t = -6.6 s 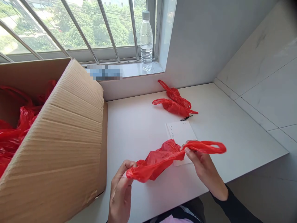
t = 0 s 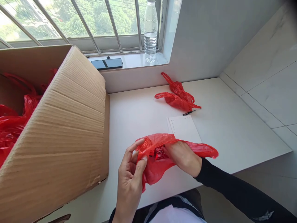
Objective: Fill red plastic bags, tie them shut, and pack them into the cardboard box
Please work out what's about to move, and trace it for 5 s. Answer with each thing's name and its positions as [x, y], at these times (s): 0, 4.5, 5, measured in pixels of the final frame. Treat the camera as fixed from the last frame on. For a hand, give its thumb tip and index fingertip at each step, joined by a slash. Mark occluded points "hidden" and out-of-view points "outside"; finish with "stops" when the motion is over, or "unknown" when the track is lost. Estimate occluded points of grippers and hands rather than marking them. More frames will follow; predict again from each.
red plastic bag: [159, 158] [161, 134] [157, 144]
right hand: [164, 147]/[162, 150] [155, 137]/[147, 135] [162, 139]/[159, 142]

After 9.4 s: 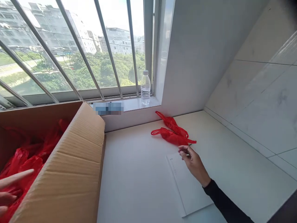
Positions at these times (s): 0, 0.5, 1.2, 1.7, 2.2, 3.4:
red plastic bag: [173, 138] [173, 138] [162, 168] [157, 188] [160, 194] [162, 205]
right hand: [181, 151]/[179, 149] [194, 145]/[193, 144] [170, 163]/[166, 159] [175, 185]/[172, 182] [170, 201]/[168, 202] [171, 208]/[169, 204]

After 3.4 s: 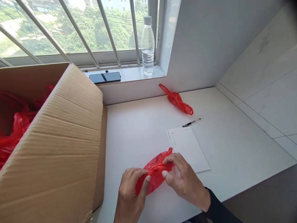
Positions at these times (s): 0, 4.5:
left hand: [149, 179]/[150, 175] [173, 219]/outside
right hand: [165, 171]/[164, 168] [171, 207]/[157, 200]

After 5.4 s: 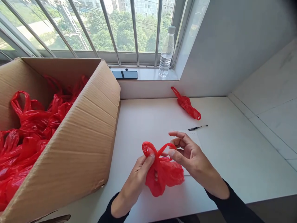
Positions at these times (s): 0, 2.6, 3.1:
red plastic bag: [162, 173] [162, 167] [156, 177]
left hand: [157, 154]/[159, 166] [160, 165]/[159, 173] [149, 166]/[158, 159]
right hand: [171, 149]/[169, 139] [170, 177]/[161, 162] [161, 160]/[153, 158]

